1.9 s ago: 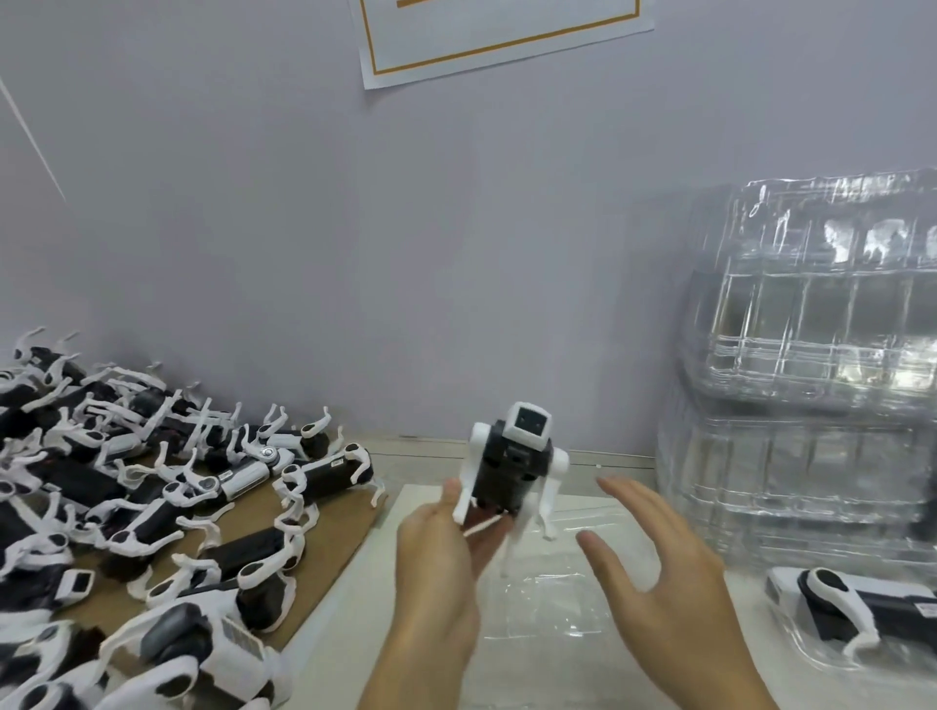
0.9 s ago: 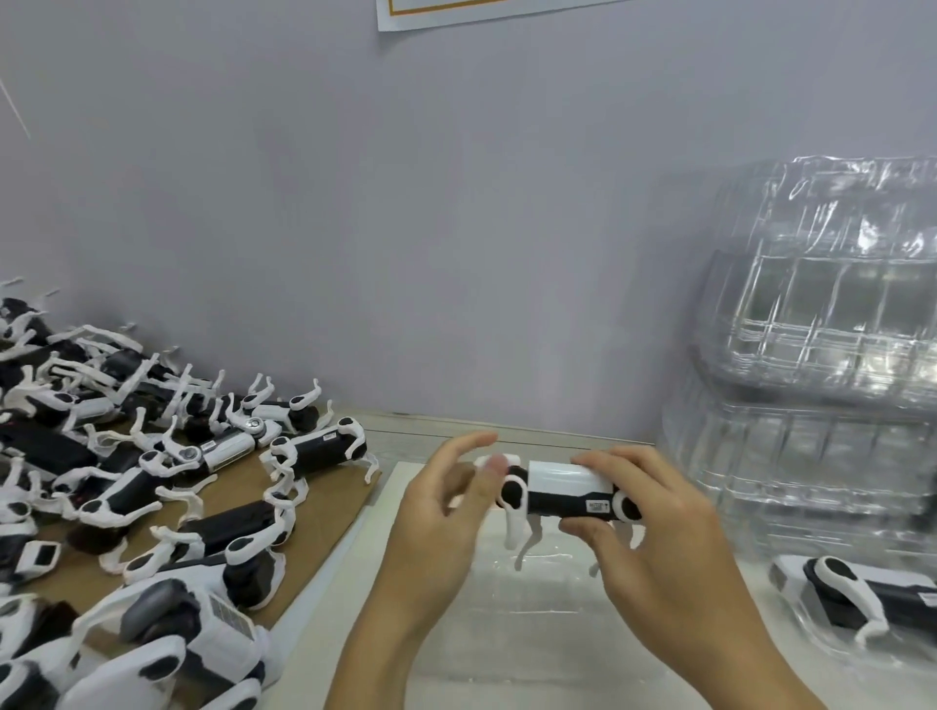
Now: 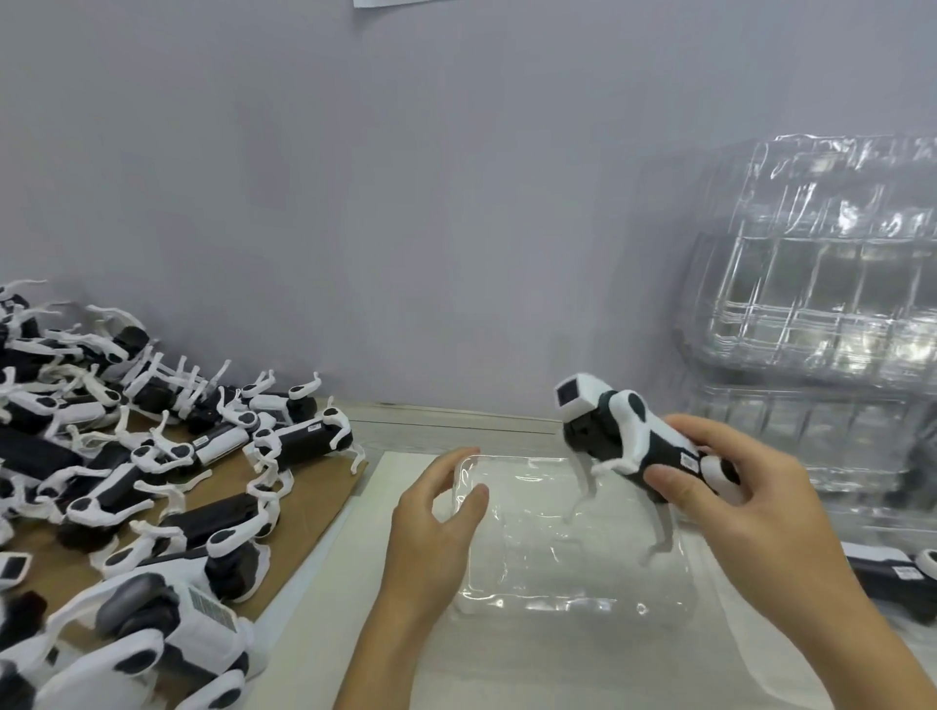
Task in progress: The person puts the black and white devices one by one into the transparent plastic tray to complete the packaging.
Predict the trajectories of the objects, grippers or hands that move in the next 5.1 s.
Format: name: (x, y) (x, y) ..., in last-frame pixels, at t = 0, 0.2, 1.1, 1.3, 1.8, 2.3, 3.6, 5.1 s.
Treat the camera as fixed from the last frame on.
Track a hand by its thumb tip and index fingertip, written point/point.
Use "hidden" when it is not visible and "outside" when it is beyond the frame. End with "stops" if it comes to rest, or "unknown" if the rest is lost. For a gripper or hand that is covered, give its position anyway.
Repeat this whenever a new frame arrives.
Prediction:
black and white robot dog: (644, 445) (561, 482) (564, 526) (558, 529) (557, 529) (561, 540) (557, 542) (559, 475)
clear plastic tray: (574, 539) (558, 549) (558, 564) (558, 569) (557, 570) (560, 573) (560, 577) (560, 485)
left hand: (479, 484)/(482, 448) (480, 493)/(496, 463) (479, 481)/(492, 466) (476, 480)/(491, 468) (476, 485)/(492, 473) (472, 495)/(487, 475) (472, 495)/(484, 477) (504, 450)/(460, 409)
right hand: (642, 474)/(643, 440) (568, 508)/(563, 466) (573, 526)/(565, 503) (558, 523)/(551, 496) (562, 531)/(561, 498) (607, 525)/(603, 515) (604, 504)/(606, 547) (640, 471)/(647, 420)

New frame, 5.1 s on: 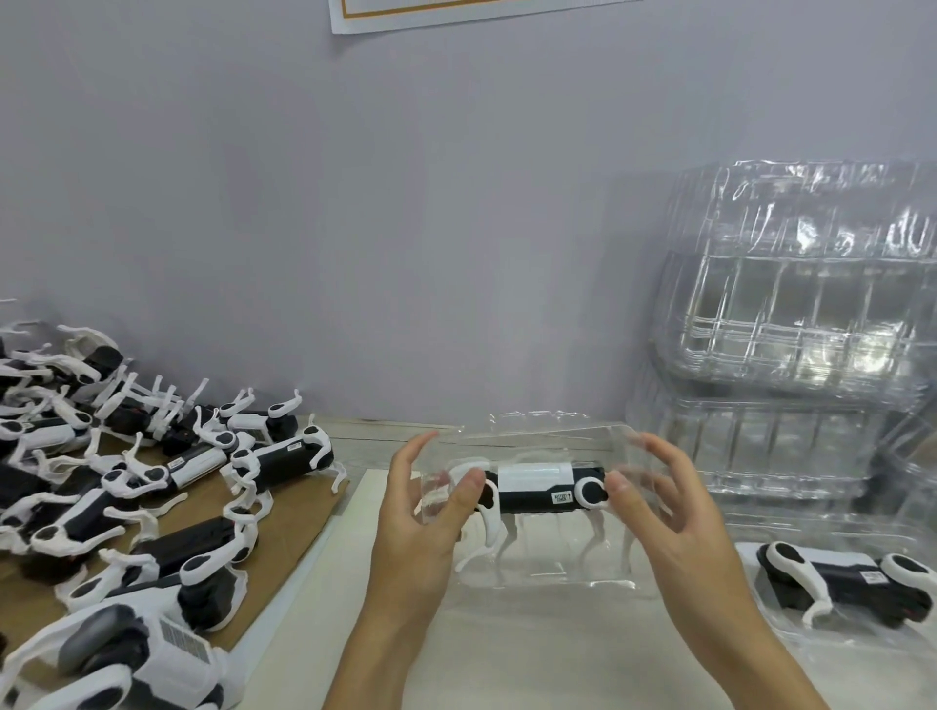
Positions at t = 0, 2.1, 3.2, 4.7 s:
black and white robot dog: (537, 490) hidden (533, 561) (559, 563)
clear plastic tray: (536, 501) hidden (556, 568) (579, 589)

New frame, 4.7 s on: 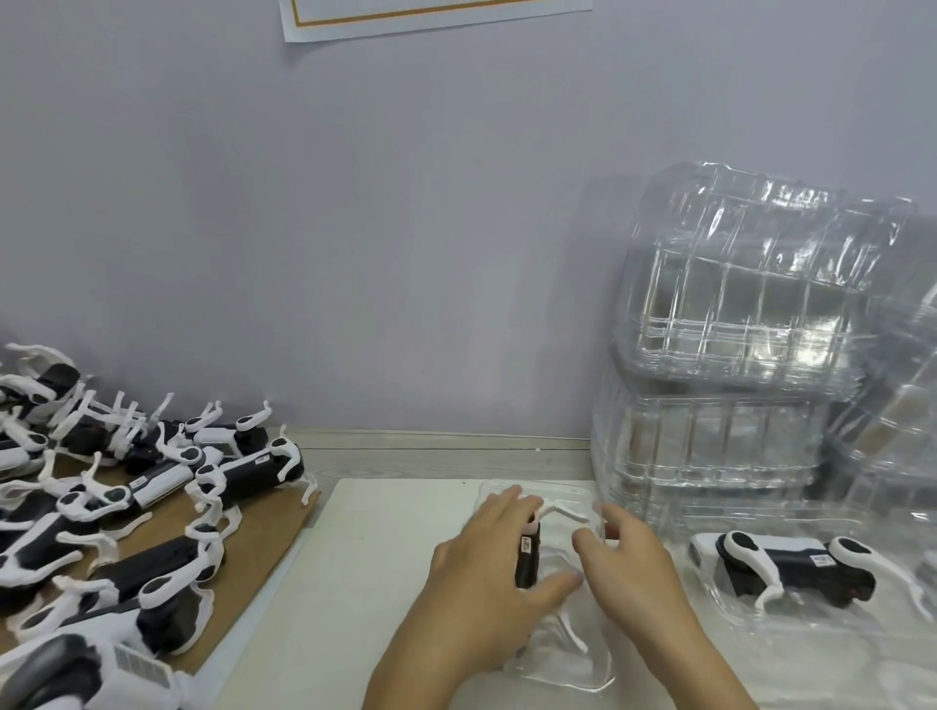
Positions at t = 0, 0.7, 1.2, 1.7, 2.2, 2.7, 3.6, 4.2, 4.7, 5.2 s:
black and white robot dog: (527, 564) (500, 582) (505, 529) (501, 550) (723, 461) (804, 492) (821, 501) stops
clear plastic tray: (548, 589) (525, 586) (522, 541) (514, 577) (727, 468) (811, 507) (817, 514) stops
clear plastic tray: (769, 249) (769, 249) (769, 249) (769, 249) (769, 249) (769, 249) (769, 249) (766, 238) (684, 76) (502, 499)
left hand: (577, 561)/(543, 483) (506, 500)/(479, 525) (478, 529)/(472, 528) (465, 539)/(480, 531) (548, 429)/(545, 417) (774, 602)/(710, 471) unknown
right hand: (581, 530)/(575, 515) (551, 508)/(524, 479) (573, 484)/(588, 455) (599, 483)/(598, 532) (884, 426)/(867, 496) outside outside (686, 199)/(718, 154) (674, 53)/(680, 30) (408, 600)/(405, 564)

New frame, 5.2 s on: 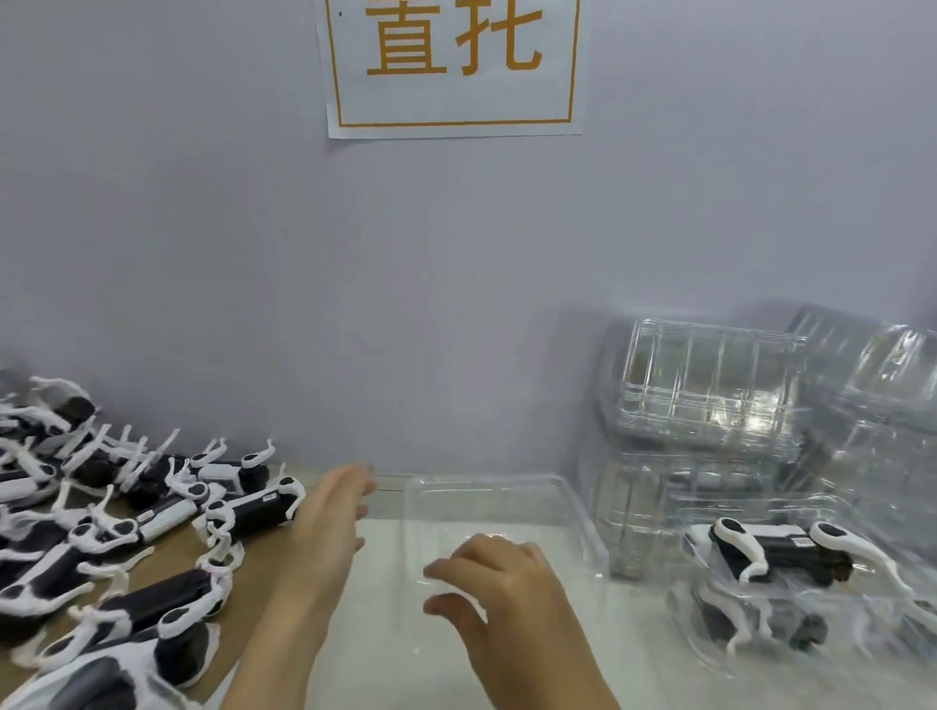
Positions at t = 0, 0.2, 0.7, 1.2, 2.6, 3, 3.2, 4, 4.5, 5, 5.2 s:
black and white robot dog: (255, 509) (255, 509) (255, 509) (272, 511) (528, 508) (510, 510) (478, 509) (520, 488) (486, 515) (480, 566) (478, 572)
clear plastic tray: (501, 542) (504, 595) (493, 614) stops
left hand: (358, 468)/(379, 462) (432, 538)/(420, 517) (368, 514)/(349, 485) (328, 528)/(315, 495) (559, 535)/(540, 465) (473, 494)/(465, 471) (431, 506)/(435, 476) (399, 524)/(397, 493) (434, 565)/(438, 525) stops
right hand: (416, 632)/(415, 598) (406, 709)/(408, 647) (560, 560)/(535, 540) (565, 564)/(542, 542) (563, 506)/(541, 484) (566, 507)/(535, 489) (536, 516)/(513, 490) (533, 509)/(522, 468) (496, 526)/(476, 498) (501, 563)/(495, 566) (494, 571)/(482, 560)

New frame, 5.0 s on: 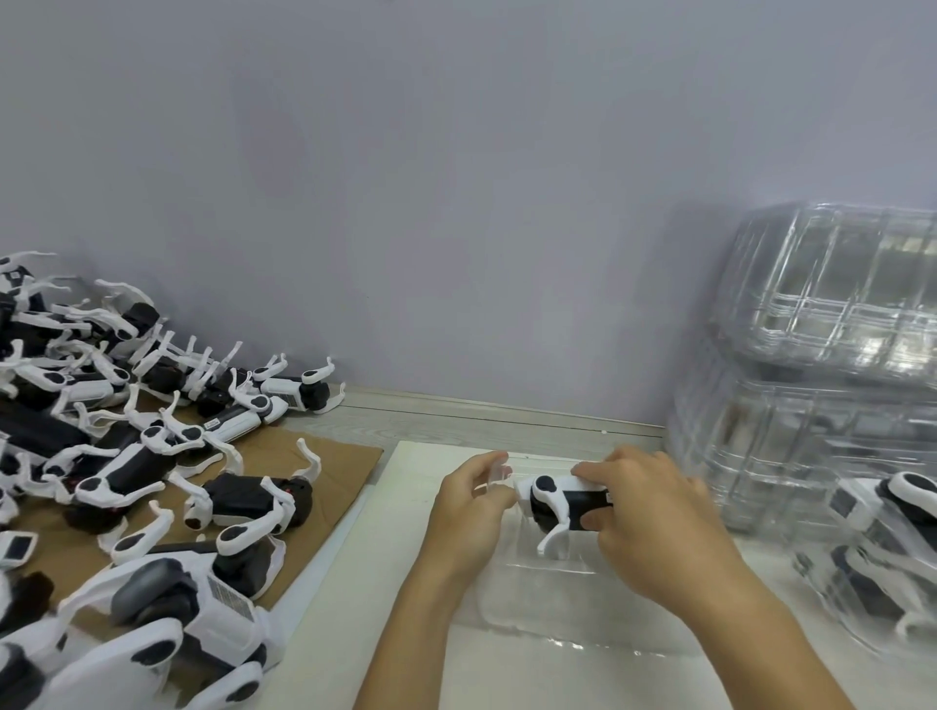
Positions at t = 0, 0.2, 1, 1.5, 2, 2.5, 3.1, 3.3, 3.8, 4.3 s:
black and white robot dog: (575, 502) (570, 508) (581, 516) (578, 509) (576, 515) (579, 519) (581, 521) (583, 520) (580, 519) (575, 466)
clear plastic tray: (586, 559) (585, 560) (584, 554) (585, 551) (583, 555) (584, 555) (586, 550) (586, 550) (582, 548) (592, 477)
left hand: (513, 491)/(512, 451) (508, 488)/(508, 450) (508, 488)/(503, 446) (506, 487)/(505, 448) (501, 491)/(504, 448) (499, 490)/(505, 450) (542, 475)/(498, 447) (534, 467)/(496, 452) (535, 473)/(501, 475) (537, 435)/(494, 390)
right hand: (591, 501)/(584, 503) (581, 508)/(565, 496) (635, 501)/(617, 476) (551, 478)/(542, 489) (551, 488)/(542, 500) (626, 479)/(610, 457) (627, 485)/(650, 459) (623, 481)/(643, 459) (619, 483)/(635, 490) (619, 471)/(645, 420)

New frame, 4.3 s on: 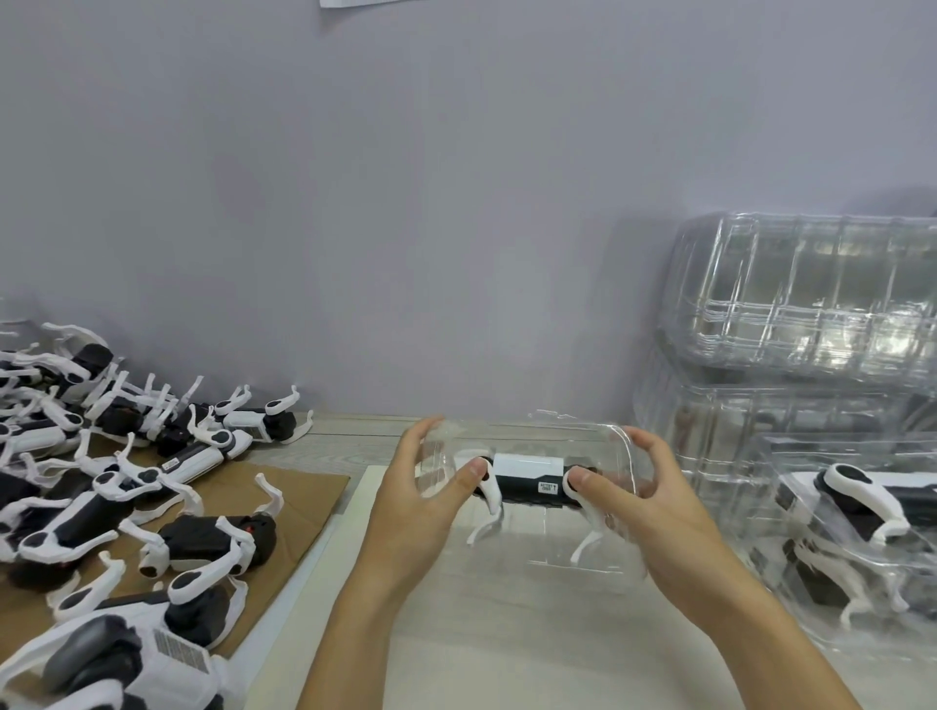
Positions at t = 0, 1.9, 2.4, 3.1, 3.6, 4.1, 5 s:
black and white robot dog: (889, 501) (889, 501) (889, 501) (889, 501) (889, 501) (889, 501) (922, 490)
clear plastic tray: (865, 509) (865, 509) (865, 509) (865, 509) (865, 509) (865, 509) outside
black and white robot dog: (530, 482) (475, 417) (506, 413) (524, 503) (531, 513) (527, 490) (574, 476)
clear plastic tray: (534, 495) (475, 413) (520, 403) (524, 534) (534, 541) (523, 496) (579, 487)
right hand: (568, 485)/(598, 430) (488, 460)/(481, 415) (561, 396)/(521, 409) (616, 451)/(611, 467) (568, 488)/(590, 439) (575, 481)/(601, 420) (809, 480)/(802, 480)

